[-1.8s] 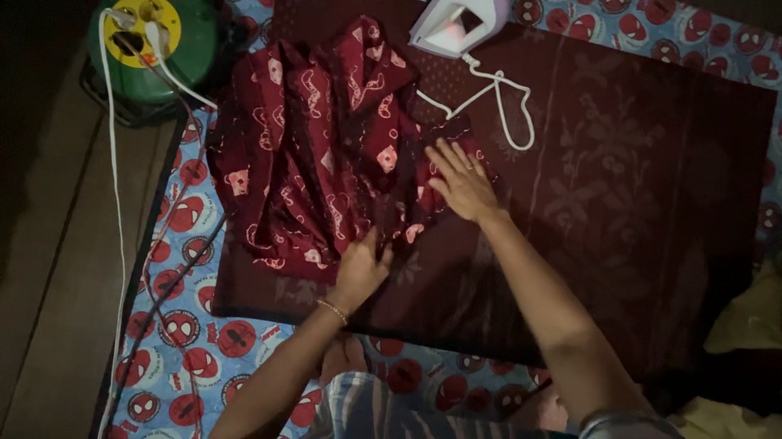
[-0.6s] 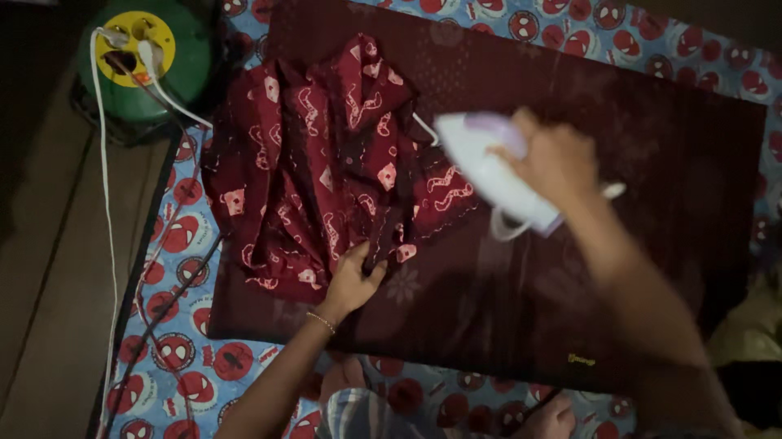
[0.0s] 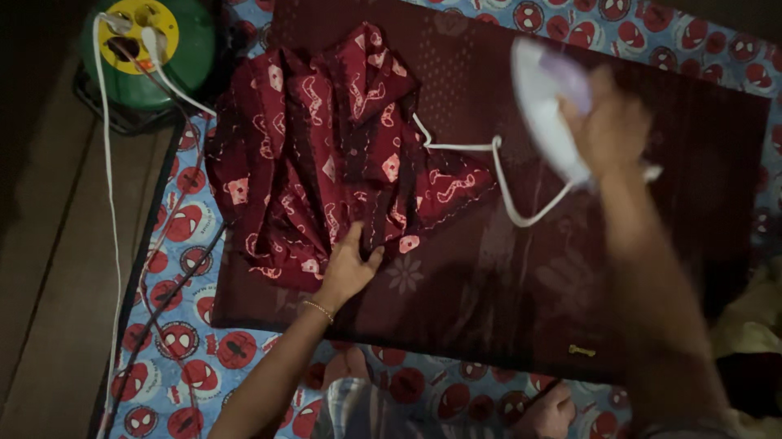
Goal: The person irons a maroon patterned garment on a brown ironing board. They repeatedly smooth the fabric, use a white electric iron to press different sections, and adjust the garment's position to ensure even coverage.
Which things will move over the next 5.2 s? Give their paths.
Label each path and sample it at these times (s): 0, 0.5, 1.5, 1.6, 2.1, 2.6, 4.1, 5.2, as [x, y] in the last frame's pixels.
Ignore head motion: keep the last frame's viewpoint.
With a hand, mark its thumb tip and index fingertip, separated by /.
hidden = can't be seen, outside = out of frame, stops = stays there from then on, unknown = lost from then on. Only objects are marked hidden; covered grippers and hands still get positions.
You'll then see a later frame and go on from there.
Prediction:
maroon patterned garment: [328, 165] [331, 166] [327, 182] [327, 182] [327, 182] [327, 182] [317, 183] [319, 185]
white and purple electric iron: [556, 110] [564, 107] [584, 101] [585, 102] [556, 130] [473, 213] [447, 171] [444, 231]
white iron power cord: [489, 146] [489, 146] [411, 106] [408, 104] [338, 83] [282, 262] stops
left hand: [381, 251]/[368, 225] [361, 150]/[360, 137] [378, 93]/[368, 75] [376, 85]/[365, 66] outside [107, 189]/[121, 191] [373, 240]/[366, 193] [371, 235]/[374, 202]

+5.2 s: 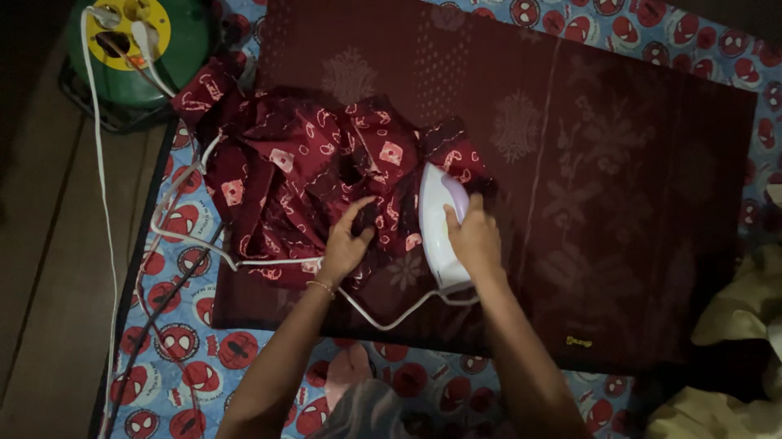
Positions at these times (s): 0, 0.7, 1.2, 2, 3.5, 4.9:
white and purple electric iron: [446, 226] [451, 213] [452, 195] [471, 209] [445, 192] [466, 164]
left hand: [372, 231]/[375, 197] [371, 230]/[374, 205] [373, 221]/[374, 204] stops
right hand: [446, 206]/[470, 198] [451, 191]/[476, 185] [454, 171]/[479, 163] [473, 188]/[498, 183] [444, 169]/[470, 155] [468, 141]/[494, 134]

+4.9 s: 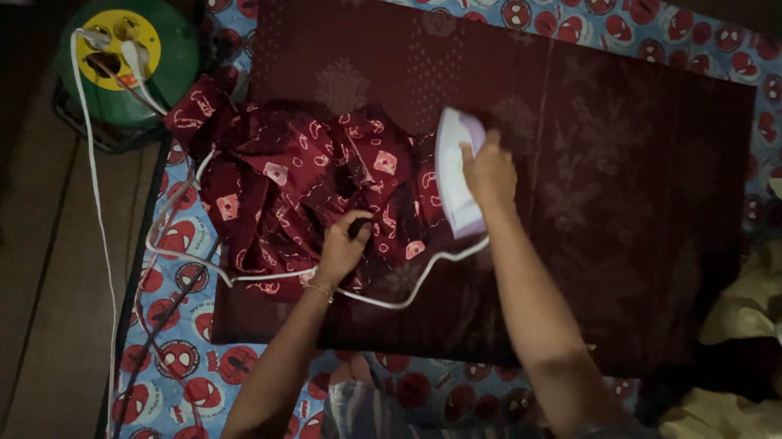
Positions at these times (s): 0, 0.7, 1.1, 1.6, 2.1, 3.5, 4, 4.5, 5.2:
maroon patterned garment: [312, 193] [311, 193] [311, 192] [309, 194] [310, 192] [309, 185] [313, 188] [349, 234] [355, 209]
white and purple electric iron: [462, 171] [472, 164] [455, 227] [438, 213] [434, 171] [587, 211] [551, 221] stops
left hand: [369, 225]/[371, 214] [370, 227]/[371, 215] [369, 226]/[370, 215] [369, 226]/[369, 215] [370, 225]/[370, 214] [382, 200]/[386, 190] [389, 191]/[398, 186] [391, 267]/[400, 262] [345, 129]/[348, 130]
right hand: [462, 148]/[489, 139] [471, 143]/[496, 138] [451, 210]/[474, 201] [436, 190]/[459, 176] [431, 148]/[456, 142] [546, 201]/[578, 189] [422, 224]/[454, 183] [499, 247]/[494, 232] [451, 108]/[459, 97]

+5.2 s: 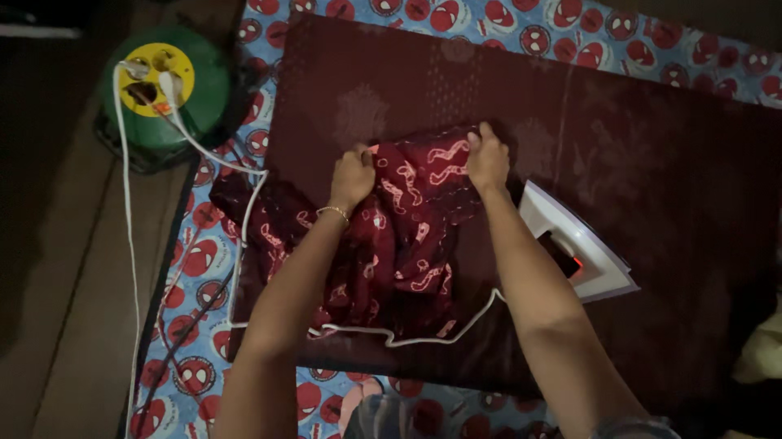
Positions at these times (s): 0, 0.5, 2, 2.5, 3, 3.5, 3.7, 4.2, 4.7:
white and purple electric iron: [574, 250] [567, 248] [443, 193] [472, 219] [420, 172] [429, 174] [419, 167] [439, 177] [466, 210]
right hand: [471, 135]/[480, 124] [536, 272]/[541, 256] [437, 181]/[459, 161] [460, 208]/[477, 182] [415, 165]/[435, 143] [423, 165]/[445, 153] [414, 158]/[436, 143] [433, 165]/[461, 147] [463, 191]/[489, 188]

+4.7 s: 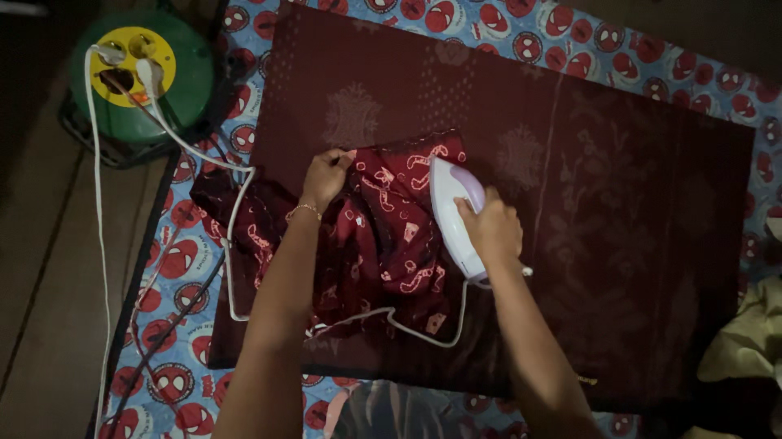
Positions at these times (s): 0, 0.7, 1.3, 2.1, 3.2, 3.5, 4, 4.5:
white and purple electric iron: [461, 217] [468, 213] [467, 218] [452, 207] [414, 168] [457, 215] [442, 182] [461, 150]
right hand: [456, 197]/[481, 194] [465, 193]/[490, 193] [464, 200]/[486, 199] [445, 191]/[470, 182] [403, 161]/[423, 149] [448, 202]/[473, 187] [434, 163]/[458, 158] [454, 130]/[478, 129]

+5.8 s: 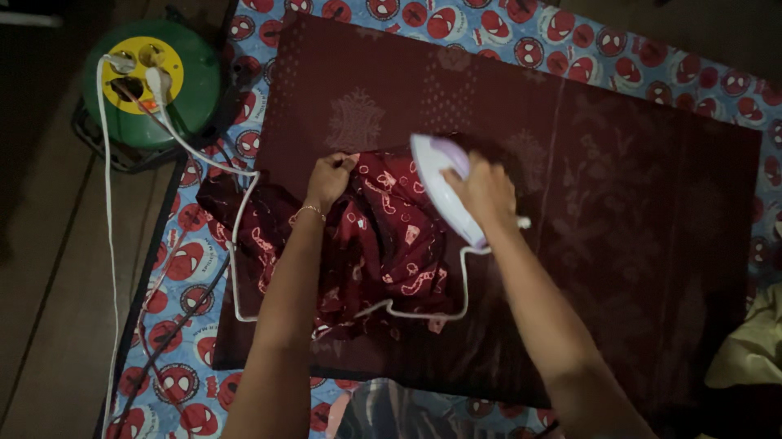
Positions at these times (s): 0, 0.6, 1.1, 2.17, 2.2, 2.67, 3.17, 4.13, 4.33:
maroon patterned garment: [354, 239] [350, 237] [356, 241] [204, 143] [201, 145] [81, 220] [292, 240] [232, 294] [230, 313]
white and purple electric iron: [448, 187] [521, 195] [563, 202] stops
white iron power cord: [345, 322] [345, 322] [345, 322] [365, 264] [361, 266] [380, 110] [420, 144] stops
left hand: [355, 156]/[357, 163] [387, 224]/[361, 227] [362, 222]/[366, 205] [101, 140]/outside [73, 145]/outside [122, 256]/[113, 253] [266, 208]/[271, 205] [193, 330]/[173, 290] [161, 326]/[142, 288]
right hand: [444, 174]/[466, 168] [520, 171]/[542, 169] [546, 204]/[551, 193] [418, 223]/[427, 221] [417, 218]/[424, 221] [451, 105]/[476, 85] [418, 251]/[392, 234] [388, 329]/[401, 322] [438, 356]/[440, 332]

